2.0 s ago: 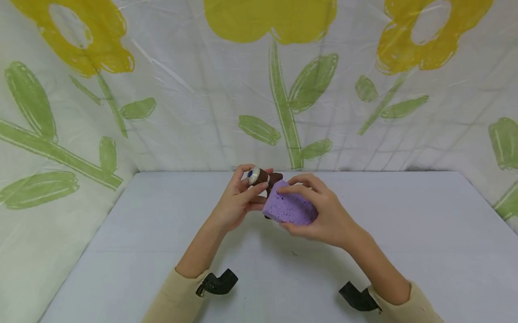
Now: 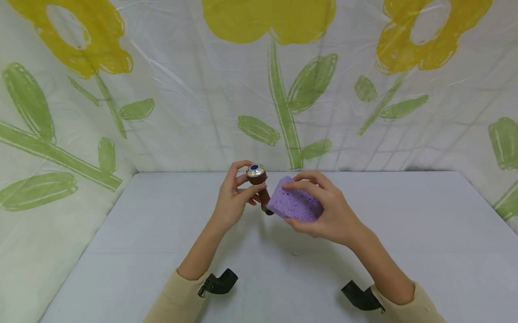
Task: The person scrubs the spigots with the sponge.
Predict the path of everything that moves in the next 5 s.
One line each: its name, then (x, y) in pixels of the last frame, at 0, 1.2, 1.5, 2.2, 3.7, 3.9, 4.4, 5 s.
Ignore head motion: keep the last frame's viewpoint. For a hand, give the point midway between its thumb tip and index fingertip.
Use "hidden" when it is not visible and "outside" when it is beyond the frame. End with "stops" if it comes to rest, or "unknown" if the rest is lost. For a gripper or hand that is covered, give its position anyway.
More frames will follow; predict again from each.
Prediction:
brown spigot with silver cap: (261, 191) (267, 189) (270, 191) (273, 194) (275, 190) (275, 190) (272, 193) (269, 188)
purple sponge: (295, 202) (313, 188) (309, 192) (311, 191) (308, 188) (308, 187) (298, 191) (295, 193)
right hand: (284, 206) (303, 181) (302, 180) (305, 178) (298, 184) (298, 184) (287, 190) (284, 192)

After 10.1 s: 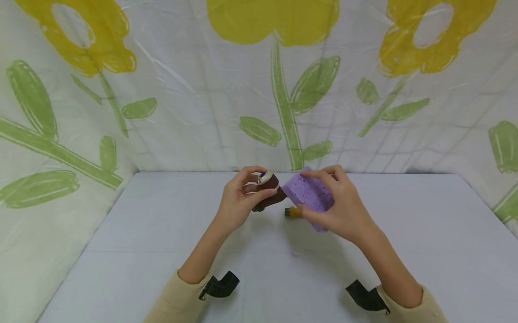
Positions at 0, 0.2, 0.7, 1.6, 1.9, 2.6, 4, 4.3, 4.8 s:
brown spigot with silver cap: (271, 196) (270, 197) (277, 194) (280, 191) (280, 191) (279, 190) (272, 182) stops
purple sponge: (308, 196) (310, 194) (308, 195) (305, 188) (304, 189) (303, 188) (287, 205) (291, 202) (290, 202)
right hand: (298, 192) (300, 188) (301, 183) (306, 176) (305, 178) (304, 179) (288, 197) (291, 194) (290, 193)

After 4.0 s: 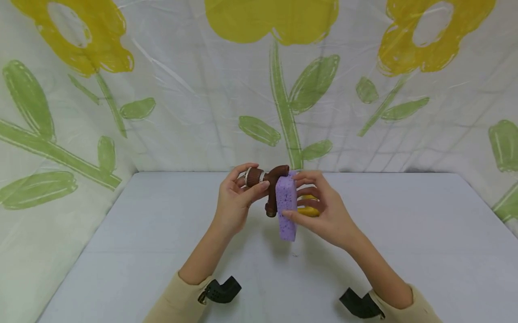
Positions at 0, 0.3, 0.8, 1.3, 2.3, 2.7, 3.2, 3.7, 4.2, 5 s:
purple sponge: (287, 205) (290, 202) (289, 202) (289, 203) (283, 216) (285, 214) (290, 219) (286, 213) (288, 208) (293, 207)
right hand: (287, 197) (290, 194) (289, 193) (287, 192) (281, 207) (282, 207) (285, 203) (288, 195) (289, 193) (288, 190)

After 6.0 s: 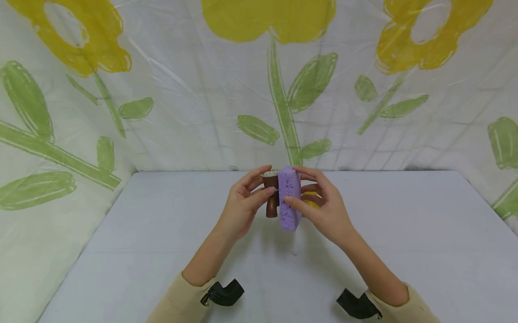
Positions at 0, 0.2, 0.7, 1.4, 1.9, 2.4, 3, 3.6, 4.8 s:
brown spigot with silver cap: (273, 194) (274, 195) (279, 198) (283, 201) (285, 203) (285, 203) (287, 203) (288, 202) (277, 192)
purple sponge: (290, 197) (291, 196) (295, 192) (302, 187) (305, 184) (303, 181) (308, 177) (310, 176) (305, 180)
left hand: (268, 179) (270, 181) (275, 183) (279, 187) (280, 188) (280, 186) (280, 189) (279, 190) (270, 182)
right hand: (287, 185) (289, 183) (295, 179) (304, 173) (307, 171) (304, 172) (308, 168) stops

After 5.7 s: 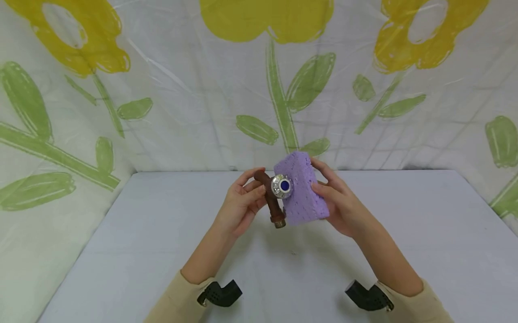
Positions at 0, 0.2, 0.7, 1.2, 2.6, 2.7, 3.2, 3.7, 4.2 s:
brown spigot with silver cap: (274, 192) (276, 194) (275, 198) (271, 200) (270, 199) (270, 199) (267, 202) stops
purple sponge: (302, 188) (302, 185) (311, 195) (316, 207) (314, 209) (312, 213) (313, 209) (310, 202) (310, 202)
left hand: (264, 178) (268, 181) (267, 182) (265, 188) (271, 193) (270, 192) (269, 189) (264, 186) (262, 186)
right hand: (304, 170) (305, 170) (306, 177) (305, 187) (300, 204) (299, 208) (297, 211) (296, 215) (296, 218)

